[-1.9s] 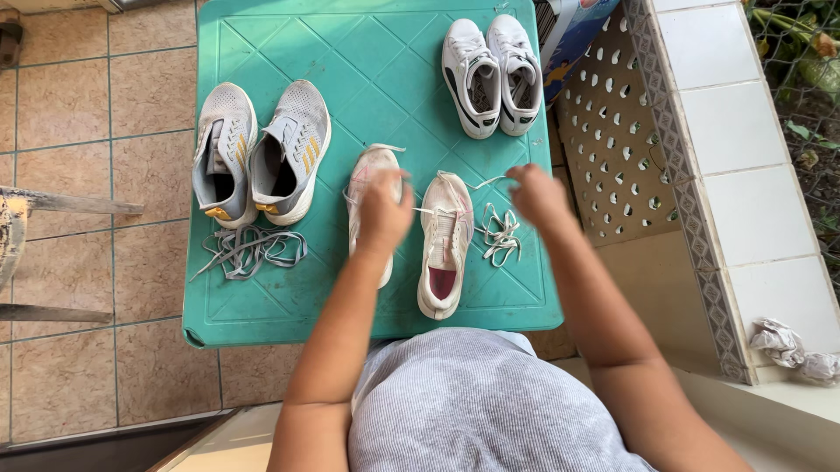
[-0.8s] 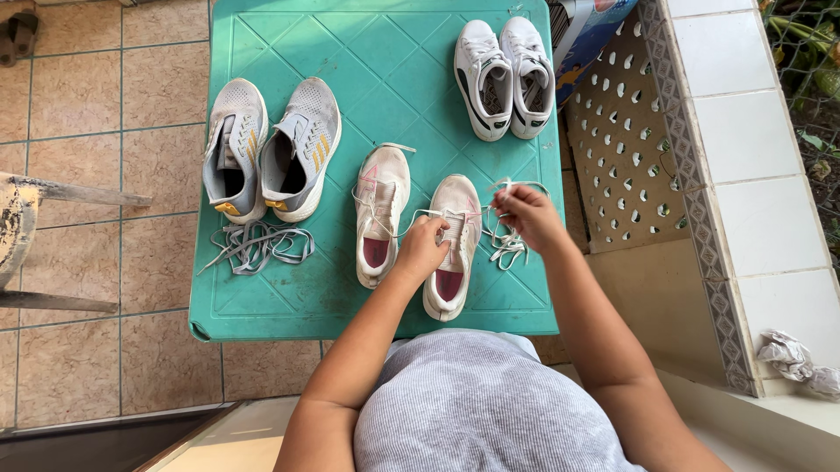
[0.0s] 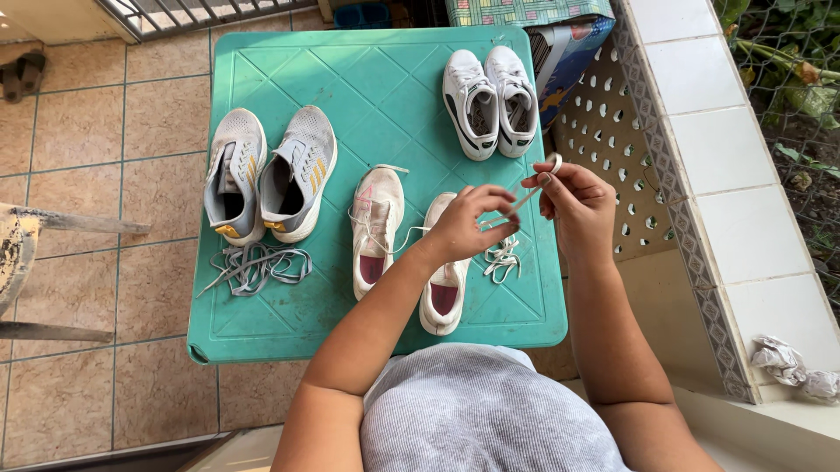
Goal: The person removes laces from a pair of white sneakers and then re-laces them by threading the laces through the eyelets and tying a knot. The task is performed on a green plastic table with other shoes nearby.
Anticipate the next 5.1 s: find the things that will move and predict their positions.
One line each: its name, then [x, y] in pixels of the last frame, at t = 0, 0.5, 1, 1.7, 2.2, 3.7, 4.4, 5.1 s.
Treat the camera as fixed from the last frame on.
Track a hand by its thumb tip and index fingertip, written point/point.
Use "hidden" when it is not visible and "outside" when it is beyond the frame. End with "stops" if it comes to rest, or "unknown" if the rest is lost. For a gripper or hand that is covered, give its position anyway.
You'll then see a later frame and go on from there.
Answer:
white sneaker with pink insole: [445, 265] [445, 265] [445, 265] [444, 263] [444, 262] [443, 263] [439, 270] [470, 256]
white shoelace: [505, 215] [500, 239] [512, 234] [451, 233] [434, 234] [437, 237] [438, 246] [458, 230]
left hand: [511, 232]/[511, 221] [455, 279]/[455, 279] [479, 254]/[476, 260] [443, 251]/[432, 237] [423, 244]/[425, 238] [421, 249]/[422, 251] [410, 268]/[408, 271] [412, 240]/[411, 223]
right hand: [548, 173]/[538, 168] [600, 157]/[588, 149] [644, 149]/[636, 134] [463, 240]/[462, 232] [441, 249]/[446, 248] [447, 258]/[452, 234] [461, 249]/[472, 257] [486, 246]/[493, 255]

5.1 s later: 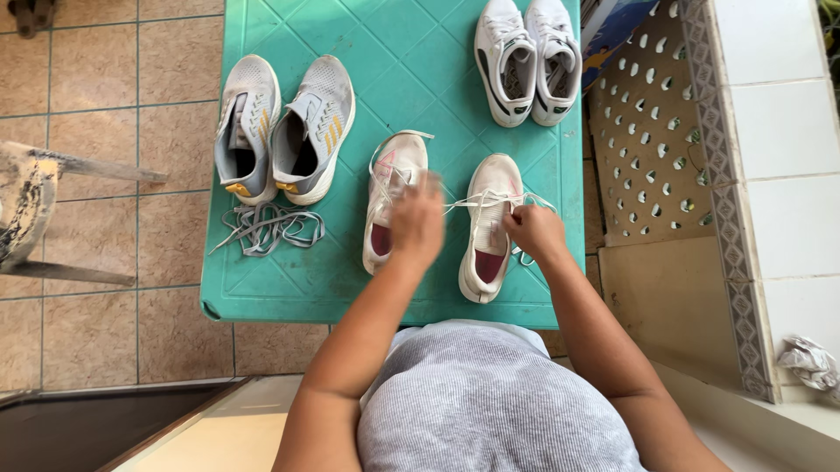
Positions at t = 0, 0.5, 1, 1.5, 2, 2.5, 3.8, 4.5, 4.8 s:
left hand: [430, 208]/[430, 190] [426, 196]/[423, 195] [464, 207]/[472, 192] [435, 215]/[431, 213] [473, 215]/[472, 211] [471, 216]/[470, 211] [479, 210]/[475, 209] [473, 207]/[467, 205] [471, 209]/[465, 210]
right hand: [508, 218]/[514, 227] [513, 221]/[522, 226] [514, 218]/[519, 224] [514, 222]/[519, 229] [493, 215]/[490, 204] [481, 219]/[484, 212] [488, 216]/[489, 208] [507, 206]/[517, 186] [493, 229]/[519, 231]

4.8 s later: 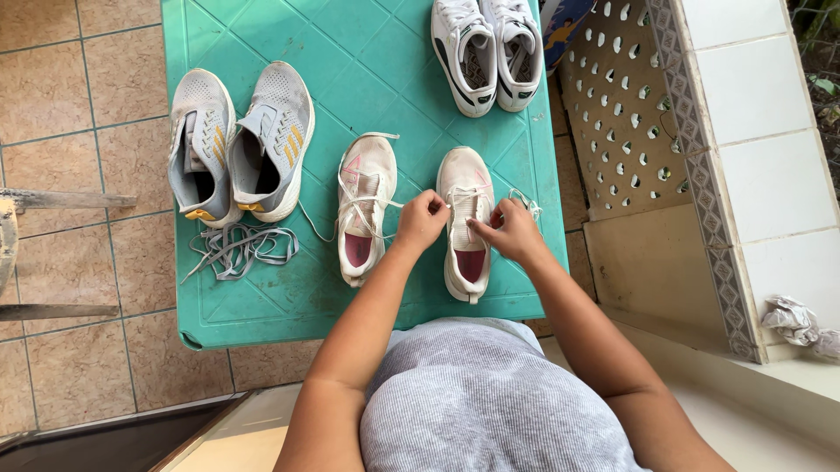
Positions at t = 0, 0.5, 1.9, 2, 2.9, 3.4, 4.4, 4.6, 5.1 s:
white sneaker with pink insole: [467, 224] [465, 225] [462, 233] stops
white shoelace: [454, 197] [447, 200] [360, 235] [359, 239] [398, 231] [442, 224] [456, 211] stops
left hand: [448, 206]/[441, 208] [432, 200]/[427, 203] [230, 247]/[259, 263] [217, 259]/[250, 276] [391, 228]/[399, 224] [444, 226]/[438, 227] [447, 220]/[446, 222] [457, 219]/[459, 205] [455, 202]/[451, 203]
right hand: [471, 225]/[498, 224] [489, 217]/[495, 217] [469, 216]/[480, 211] [469, 216]/[480, 211] [454, 211]/[455, 204] [453, 236]/[446, 215] [487, 202]/[477, 199] [473, 219]/[467, 216] [467, 220]/[479, 209]

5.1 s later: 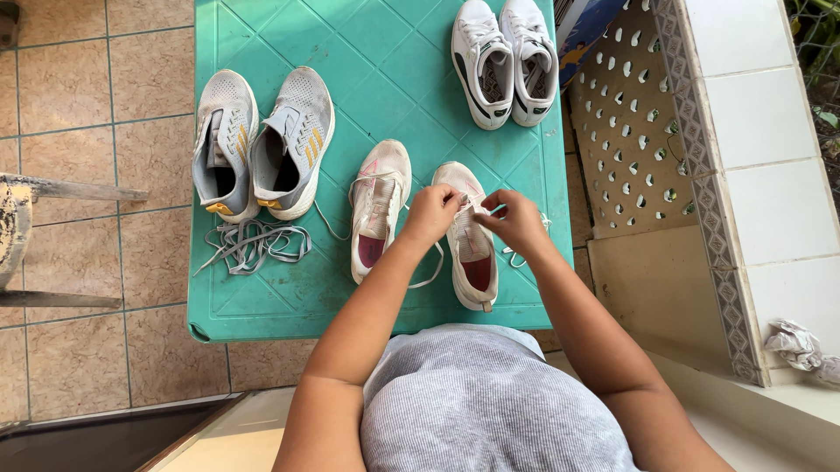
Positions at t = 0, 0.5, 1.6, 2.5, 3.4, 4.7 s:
white shoelace: [465, 208] [465, 206] [470, 209] [466, 203] [469, 202] [521, 221]
left hand: [464, 200]/[460, 201] [479, 214]/[475, 214] [477, 213]/[473, 216] [477, 220]/[472, 219] [476, 215]/[472, 218] [474, 210]/[470, 210]
right hand: [475, 217]/[487, 208] [491, 216]/[488, 213] [486, 215]/[484, 215] [497, 209]/[496, 214] [481, 209]/[478, 215] [637, 228]/[638, 232]

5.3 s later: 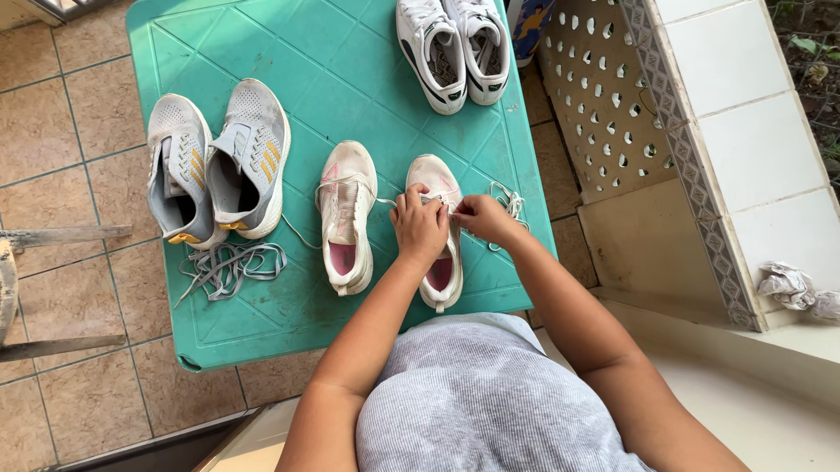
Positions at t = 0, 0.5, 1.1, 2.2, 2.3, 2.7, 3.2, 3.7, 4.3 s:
white sneaker with pink insole: [436, 233] [441, 232] [441, 232] [443, 231] [443, 231] [440, 240] [440, 240] [439, 239] [433, 256]
white shoelace: [444, 201] [442, 206] [442, 209] [449, 204] [450, 205] [448, 215] [444, 212] [442, 217] [443, 221]
left hand: [446, 209]/[442, 210] [408, 202]/[407, 192] [414, 223]/[405, 218] [436, 198]/[438, 193] [438, 200]/[441, 197] [433, 215]/[430, 211] [445, 231]/[424, 196] [428, 234]/[424, 223] [408, 222]/[404, 217]
right hand: [452, 217]/[457, 219] [500, 226]/[503, 217] [490, 235]/[493, 234] [470, 222]/[471, 222] [469, 222]/[470, 223] [467, 221]/[468, 223] [465, 222]/[467, 225] [461, 226]/[469, 226] [491, 217]/[489, 214]

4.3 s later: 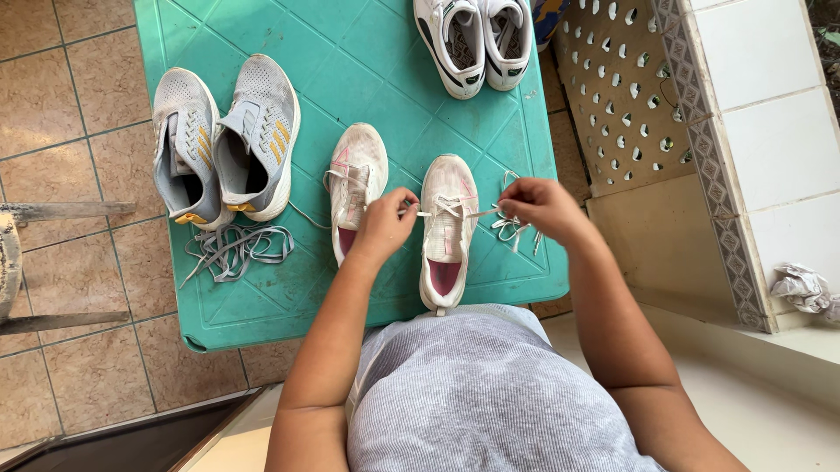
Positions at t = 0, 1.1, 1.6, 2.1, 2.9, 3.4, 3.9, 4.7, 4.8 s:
white shoelace: [454, 208] [529, 213] [523, 217] [528, 207] [570, 209] [459, 225] [441, 227] stops
left hand: [418, 208]/[413, 202] [512, 208]/[520, 182] [512, 207]/[528, 179] [504, 219]/[513, 201] [517, 231]/[530, 214] [439, 234]/[430, 227] [429, 236]/[433, 228] stops
right hand: [504, 206]/[502, 203] [555, 225]/[551, 204] [566, 231]/[558, 206] [559, 189]/[559, 182] [688, 164]/[726, 141] [532, 204]/[530, 196] [444, 238]/[445, 234] [448, 251]/[445, 244] [448, 253]/[443, 245]

